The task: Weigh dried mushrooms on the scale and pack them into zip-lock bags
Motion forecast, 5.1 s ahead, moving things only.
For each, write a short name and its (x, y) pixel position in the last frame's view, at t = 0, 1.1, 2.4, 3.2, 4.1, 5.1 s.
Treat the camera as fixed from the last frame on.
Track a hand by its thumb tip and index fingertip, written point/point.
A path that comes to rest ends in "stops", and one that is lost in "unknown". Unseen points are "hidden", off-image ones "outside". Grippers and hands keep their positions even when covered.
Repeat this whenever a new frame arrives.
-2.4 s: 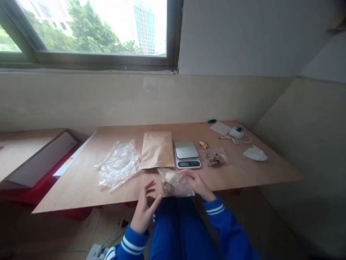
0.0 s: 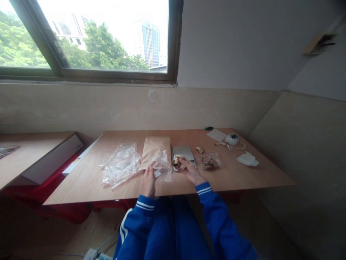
clear zip-lock bag: (162, 166) (149, 187) (149, 187) (149, 187) (149, 187) (164, 163)
handful of dried mushrooms: (179, 162) (182, 150) stops
left hand: (152, 165)/(155, 162) (152, 171)/(152, 158) (157, 147)/(157, 147) (153, 144)/(152, 145) (150, 164)/(150, 161) (160, 161)/(159, 163)
right hand: (181, 160)/(180, 158) (184, 154)/(187, 146) (165, 155)/(162, 156) (178, 156)/(176, 155) (202, 175)/(198, 173) (190, 157)/(187, 149)

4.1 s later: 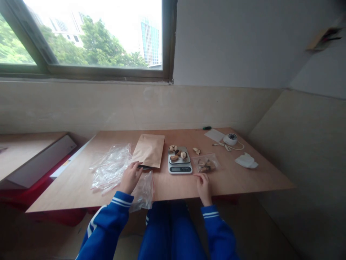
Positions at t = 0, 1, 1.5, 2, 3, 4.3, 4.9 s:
clear zip-lock bag: (143, 192) (157, 166) (165, 161) (170, 164) (163, 168) (160, 165) (172, 168)
handful of dried mushrooms: (178, 152) (178, 152) (177, 151) (174, 154) (164, 167) (160, 163) (171, 170)
left hand: (143, 168)/(143, 164) (153, 165)/(151, 167) (160, 161)/(159, 160) (166, 163)/(166, 164) (155, 164)/(155, 163) (152, 168)/(150, 168) (160, 166)/(163, 164)
right hand: (199, 178)/(194, 176) (186, 159)/(183, 151) (181, 154)/(178, 154) (168, 158)/(171, 160) (169, 155)/(170, 153) (171, 159)/(172, 152) (186, 165)/(179, 159)

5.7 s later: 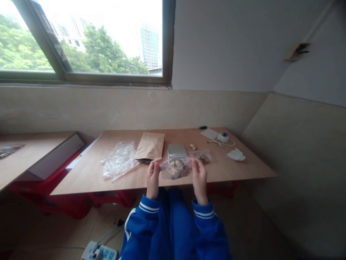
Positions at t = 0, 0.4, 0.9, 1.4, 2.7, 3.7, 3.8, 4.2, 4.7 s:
clear zip-lock bag: (175, 168) (174, 173) (178, 171) (177, 172) (168, 177) (169, 179) (169, 179) (165, 175) (166, 175)
handful of dried mushrooms: (175, 168) (174, 174) (178, 172) (178, 172) (168, 178) (168, 180) (168, 180) (165, 177) (165, 178)
left hand: (157, 163)/(162, 161) (155, 162)/(158, 166) (162, 163)/(163, 164) (160, 162)/(162, 164) (166, 167)/(168, 168) (167, 167)/(163, 161) (167, 167)/(163, 160) (159, 166)/(157, 161) (160, 167)/(161, 166)
right hand: (193, 160)/(189, 160) (192, 162)/(189, 162) (197, 162)/(192, 161) (198, 162)/(194, 164) (168, 165)/(167, 167) (169, 162)/(167, 166) (170, 161)/(167, 166) (165, 166)/(163, 166) (165, 168)/(163, 165)

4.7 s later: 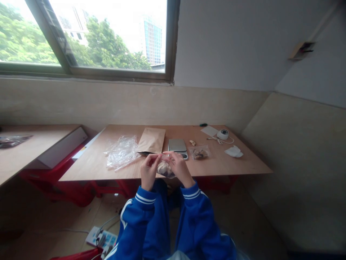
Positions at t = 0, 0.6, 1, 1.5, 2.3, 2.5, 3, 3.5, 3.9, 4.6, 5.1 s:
handful of dried mushrooms: (165, 168) (163, 169) (163, 170) (165, 168) (170, 166) (172, 167) (171, 170) (172, 168) (169, 169) stops
left hand: (161, 157)/(161, 157) (162, 159)/(162, 159) (163, 160)/(162, 160) (159, 157)/(159, 158) (153, 156)/(156, 156) (157, 159)/(158, 159) (156, 159)/(156, 160) (155, 159)/(157, 158) (157, 160)/(156, 160) stops
right hand: (165, 159)/(163, 157) (164, 159)/(163, 159) (166, 157)/(163, 161) (168, 157)/(167, 161) (182, 156)/(180, 156) (186, 155)/(182, 154) (187, 157)/(184, 157) (189, 156)/(185, 156) (186, 158)/(186, 158) (188, 158)/(186, 158) (182, 160)/(181, 160)

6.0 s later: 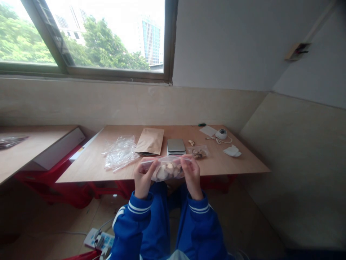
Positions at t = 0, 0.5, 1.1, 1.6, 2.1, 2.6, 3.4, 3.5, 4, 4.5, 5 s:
clear zip-lock bag: (167, 168) (166, 170) (165, 170) (163, 170) (162, 170) (162, 170) (163, 171) (163, 171) (164, 172) (164, 173) (165, 175)
left hand: (157, 162)/(156, 160) (160, 165)/(158, 160) (152, 162)/(151, 161) (151, 162)/(148, 163) (146, 162)/(143, 164) (145, 161)/(145, 163) (153, 164)/(150, 163) (152, 163)/(150, 163) (155, 164)/(155, 163) (157, 166)/(156, 164) (156, 168)/(158, 166)
right hand: (180, 160)/(180, 159) (179, 160)/(178, 162) (180, 159)/(179, 161) (179, 159)/(178, 160) (179, 159)/(178, 161) (180, 159)/(178, 161) (176, 162)/(176, 161) (177, 162)/(176, 163) (173, 164)/(173, 160) (175, 163)/(175, 166) (174, 165)/(172, 162)

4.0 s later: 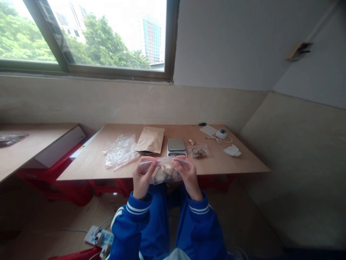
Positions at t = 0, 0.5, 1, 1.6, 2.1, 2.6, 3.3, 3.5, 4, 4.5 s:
clear zip-lock bag: (165, 170) (165, 171) (165, 173) (165, 174) (166, 173) (168, 174) (166, 170) (166, 171) (166, 172) (172, 170)
handful of dried mushrooms: (165, 173) (166, 173) (166, 175) (166, 176) (166, 175) (168, 177) (167, 171) (166, 172) (166, 175) (173, 173)
left hand: (156, 163)/(155, 161) (158, 164)/(156, 163) (157, 166)/(159, 165) (158, 166)/(158, 166) (161, 165)/(160, 164) (166, 169)/(167, 168) (162, 163)/(162, 162) (164, 164)/(163, 163) (153, 159)/(159, 166) (155, 157)/(163, 163)
right hand: (174, 162)/(174, 159) (176, 162)/(176, 164) (175, 163)/(172, 161) (173, 166)/(173, 165) (174, 163)/(174, 164) (169, 167)/(169, 167) (169, 162)/(167, 164) (172, 160)/(168, 164) (175, 165)/(172, 168) (184, 166)/(180, 164)

